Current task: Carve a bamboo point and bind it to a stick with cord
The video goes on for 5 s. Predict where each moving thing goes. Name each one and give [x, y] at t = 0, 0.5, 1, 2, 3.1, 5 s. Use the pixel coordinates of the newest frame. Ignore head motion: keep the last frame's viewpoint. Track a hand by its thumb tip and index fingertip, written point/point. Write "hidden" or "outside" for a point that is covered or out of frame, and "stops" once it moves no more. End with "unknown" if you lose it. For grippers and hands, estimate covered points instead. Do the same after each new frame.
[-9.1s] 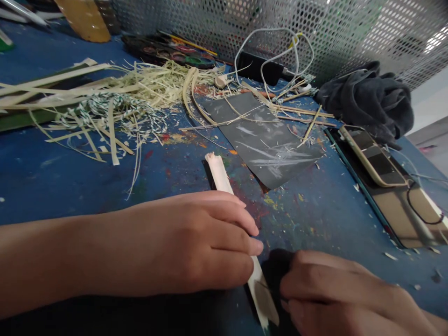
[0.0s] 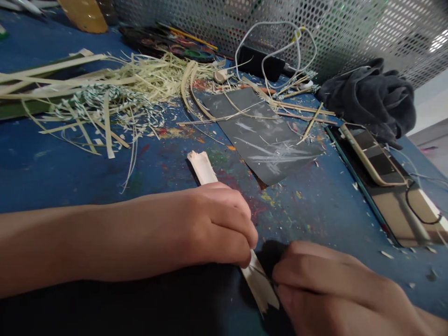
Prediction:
pale flat bamboo piece: [233, 231] [233, 232] [218, 224] [216, 223] [227, 248] [210, 231]
craft knife with magenta handle: [274, 284] [277, 287] [312, 294] [329, 316] [281, 306] hidden
left hand: [244, 253]/[241, 283] [242, 256]/[241, 280] [244, 237]/[242, 261] [243, 241]/[240, 264] [238, 278]/[237, 323] [242, 256]/[227, 276]
right hand: [284, 292]/outside [295, 328]/outside [303, 275]/[299, 310] [305, 287]/outside [300, 315]/outside unknown

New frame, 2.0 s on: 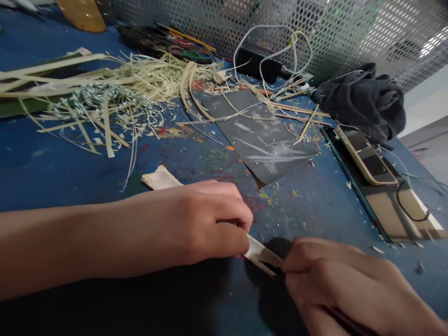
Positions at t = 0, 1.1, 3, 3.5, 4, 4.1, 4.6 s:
pale flat bamboo piece: [216, 221] [226, 244] [209, 229] [209, 229] [210, 229] [218, 236] [196, 209]
craft knife with magenta handle: [322, 304] [278, 298] hidden [304, 296] [372, 270] [368, 274] [373, 273]
left hand: [241, 237]/[239, 260] [236, 273]/[235, 316] [240, 252]/[226, 271] [240, 251]/[231, 267] [237, 246]/[234, 267] [238, 254]/[247, 267] [237, 223]/[252, 210]
right hand: [300, 279]/[302, 325] [295, 304]/outside unknown

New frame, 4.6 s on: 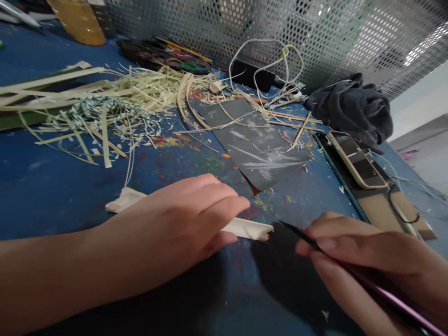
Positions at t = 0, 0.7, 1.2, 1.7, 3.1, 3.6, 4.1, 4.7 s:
pale flat bamboo piece: [193, 217] [258, 144] [340, 146] [357, 174] [308, 174] [321, 185] [314, 191] [320, 177]
craft knife with magenta handle: [361, 278] [364, 213] [384, 177] [395, 197] [385, 211] [347, 210] [340, 209] [399, 205]
left hand: [233, 231]/[248, 217] [283, 157]/[252, 194] [419, 155]/[340, 183] [414, 212]/[354, 204] [369, 214]/[308, 198] [376, 221]/[319, 209] [376, 219]/[315, 216] [392, 220]/[324, 205]
right hand: [311, 253]/[308, 264] [375, 155]/[355, 136] [393, 159]/[352, 158] [415, 210]/[369, 202] [378, 219]/[358, 245] [365, 225]/[326, 243] [345, 218]/[328, 244] [415, 210]/[382, 245]

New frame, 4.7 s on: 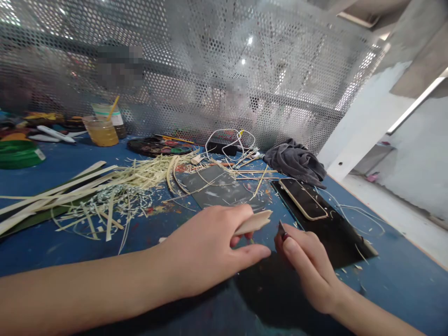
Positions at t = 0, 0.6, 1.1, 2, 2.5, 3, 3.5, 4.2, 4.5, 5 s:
pale flat bamboo piece: [239, 229] [240, 254] [248, 254] [245, 249] [249, 251] [246, 251] [235, 239] [241, 242] [235, 241] [237, 241]
craft knife with magenta handle: [284, 237] [286, 268] [282, 267] [269, 262] [274, 267] [270, 264] [276, 249] [267, 254] [269, 248] [268, 253]
left hand: [271, 247]/[243, 244] [275, 268]/[248, 296] [267, 272]/[244, 304] [272, 265]/[247, 268] [273, 276]/[249, 274] [281, 274]/[245, 274] [275, 255]/[229, 256] [276, 260]/[238, 259] [273, 256]/[234, 257] [277, 264]/[237, 263]
right hand: [280, 239]/[289, 266] [284, 283]/[291, 295] [276, 282]/[266, 299] [272, 266]/[271, 302] [280, 276]/[254, 293] [279, 268]/[259, 295] [274, 261]/[265, 266] [262, 260]/[269, 288] [263, 253]/[268, 280] [262, 261]/[272, 282]

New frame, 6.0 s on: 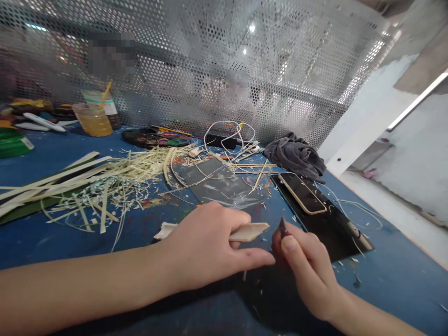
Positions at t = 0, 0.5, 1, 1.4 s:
pale flat bamboo piece: [233, 233] [237, 242] [233, 237] [235, 239]
craft knife with magenta handle: [284, 234] [267, 256] [268, 243] [272, 245]
left hand: [276, 260]/[229, 252] [274, 268]/[234, 260] [272, 253]/[225, 254] [276, 267]/[234, 262]
right hand: [278, 240]/[282, 268] [264, 262]/[271, 287] [264, 249]/[272, 277] [265, 251]/[285, 270]

